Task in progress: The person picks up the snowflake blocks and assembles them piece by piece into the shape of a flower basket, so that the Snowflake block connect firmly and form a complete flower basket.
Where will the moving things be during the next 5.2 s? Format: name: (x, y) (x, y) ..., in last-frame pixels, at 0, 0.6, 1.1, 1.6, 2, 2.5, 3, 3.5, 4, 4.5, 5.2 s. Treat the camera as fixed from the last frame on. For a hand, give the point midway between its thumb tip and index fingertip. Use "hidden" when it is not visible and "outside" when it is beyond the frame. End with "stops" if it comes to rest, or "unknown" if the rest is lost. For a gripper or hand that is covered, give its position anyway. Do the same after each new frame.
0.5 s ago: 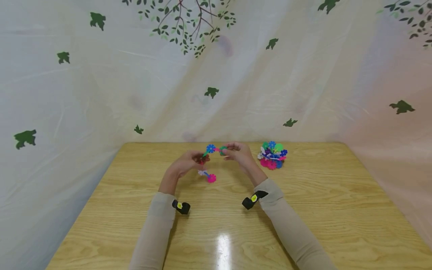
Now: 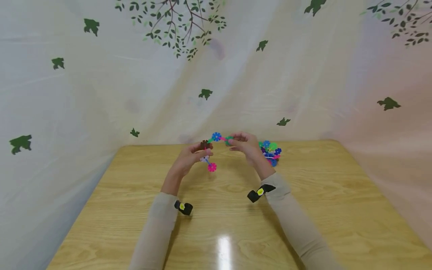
arched chain of colorful snowflake blocks: (206, 144) (226, 138) (237, 132) (247, 123) (258, 122) (266, 123) (270, 130) (272, 131) (272, 132) (272, 132) hidden
left hand: (212, 148) (230, 142) (236, 142) (240, 134) (248, 134) (254, 140) stops
right hand: (230, 139) (250, 135) (263, 134) (272, 132) (279, 135) (285, 138) (287, 143) (286, 145) stops

